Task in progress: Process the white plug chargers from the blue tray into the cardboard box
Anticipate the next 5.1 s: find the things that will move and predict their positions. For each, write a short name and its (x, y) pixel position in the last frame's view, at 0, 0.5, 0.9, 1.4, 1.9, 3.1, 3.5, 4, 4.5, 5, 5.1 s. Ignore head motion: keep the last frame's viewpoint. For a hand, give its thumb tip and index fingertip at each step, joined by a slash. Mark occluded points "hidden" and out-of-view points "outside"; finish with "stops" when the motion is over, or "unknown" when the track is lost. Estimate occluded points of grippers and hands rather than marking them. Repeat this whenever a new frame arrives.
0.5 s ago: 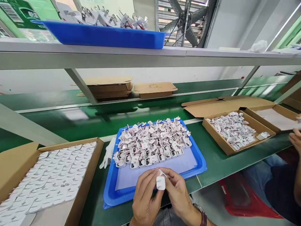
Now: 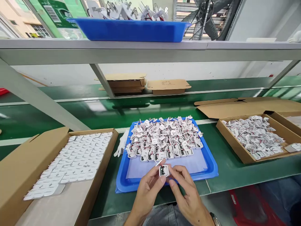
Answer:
white plug charger: (164, 171) (165, 175) (170, 173) (168, 177) (167, 175) (168, 178) (169, 178) (170, 175) stops
left hand: (165, 175)/(167, 163) (167, 172)/(169, 167) (167, 177)/(172, 166) (167, 176)/(171, 173) (166, 180)/(168, 170) (165, 184)/(170, 174) (167, 181)/(171, 174) (172, 183)/(171, 167) (167, 178)/(172, 168) stops
right hand: (172, 182)/(167, 166) (173, 184)/(167, 171) (176, 179)/(172, 172) (178, 180)/(172, 177) (179, 181)/(170, 175) (172, 183)/(168, 166) (173, 179)/(169, 166) (174, 173)/(170, 162) (174, 179)/(169, 167) (172, 175)/(167, 168) (171, 173)/(167, 169)

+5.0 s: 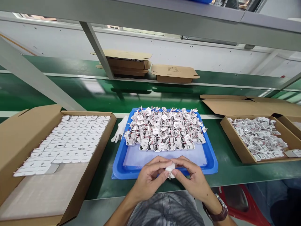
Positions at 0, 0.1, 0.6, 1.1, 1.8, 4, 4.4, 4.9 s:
white plug charger: (170, 170) (170, 169) (169, 166) (169, 166) (171, 161) (53, 169) stops
left hand: (168, 172)/(174, 165) (168, 172)/(173, 164) (167, 169)/(172, 160) (169, 167)/(174, 163) (170, 169)/(173, 155) (94, 150)/(106, 151) (138, 154)/(137, 138) (141, 151)/(139, 137)
right hand: (173, 170)/(168, 162) (172, 168)/(168, 162) (172, 167)/(168, 160) (173, 165)/(167, 160) (176, 158)/(170, 152) (178, 165)/(175, 174) (181, 164)/(175, 160) (179, 166)/(172, 163)

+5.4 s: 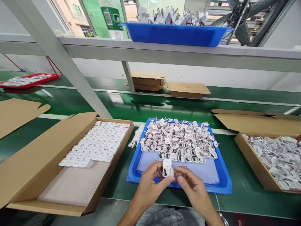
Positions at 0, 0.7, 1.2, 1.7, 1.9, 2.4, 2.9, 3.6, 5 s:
white plug charger: (167, 169) (175, 175) (173, 175) (175, 175) (178, 178) (171, 173) (171, 178) (180, 177) hidden
left hand: (171, 175)/(170, 168) (174, 182)/(176, 170) (176, 175)/(174, 171) (177, 178)/(177, 172) (176, 175)/(179, 175) (175, 174)/(176, 167) (177, 179)/(174, 171) (181, 183)/(182, 171) unknown
right hand: (179, 177)/(175, 169) (182, 181)/(179, 169) (178, 182)/(177, 172) (181, 179)/(178, 169) (180, 179)/(178, 169) (181, 178)/(175, 167) (180, 187)/(177, 170) (187, 184)/(185, 177) (181, 187)/(181, 175)

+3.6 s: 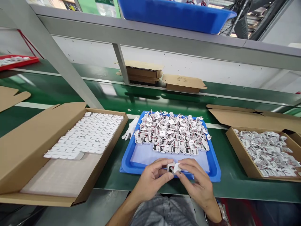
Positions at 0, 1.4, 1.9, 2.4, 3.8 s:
white plug charger: (173, 168) hidden hidden (181, 168) (178, 171)
right hand: (180, 173)/(178, 167) (174, 176)/(174, 165) unknown

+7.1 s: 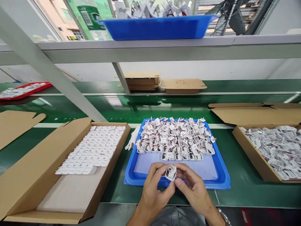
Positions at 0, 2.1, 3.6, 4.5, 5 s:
white plug charger: (171, 173) (172, 171) (173, 174) (175, 183) (176, 180)
right hand: (178, 178)/(175, 165) (176, 183)/(177, 171) (184, 182)/(177, 181) (182, 191)/(177, 186) (183, 188)/(177, 183)

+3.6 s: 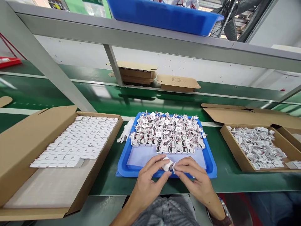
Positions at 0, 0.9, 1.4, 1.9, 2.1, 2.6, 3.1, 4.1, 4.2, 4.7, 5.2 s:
white plug charger: (168, 165) (170, 173) (171, 170) (170, 169) (170, 171) (170, 170) (171, 168) (169, 162) (169, 162) stops
left hand: (168, 171)/(171, 163) (168, 173)/(171, 166) (170, 172)/(172, 165) (170, 176)/(172, 166) (168, 175)/(171, 166) (168, 177)/(172, 169) (169, 173)/(172, 166) (167, 166)/(170, 160) (168, 165)/(170, 160) (166, 162)/(170, 155) (168, 163)/(171, 157)
right hand: (179, 172)/(174, 170) (177, 180)/(174, 174) (178, 177)/(174, 172) (177, 179)/(171, 173) (175, 178)/(173, 164) (175, 175)/(173, 162) (175, 171)/(172, 159) (172, 166)/(169, 156) (172, 165)/(168, 156) (173, 163)/(170, 151) (172, 164)/(169, 153)

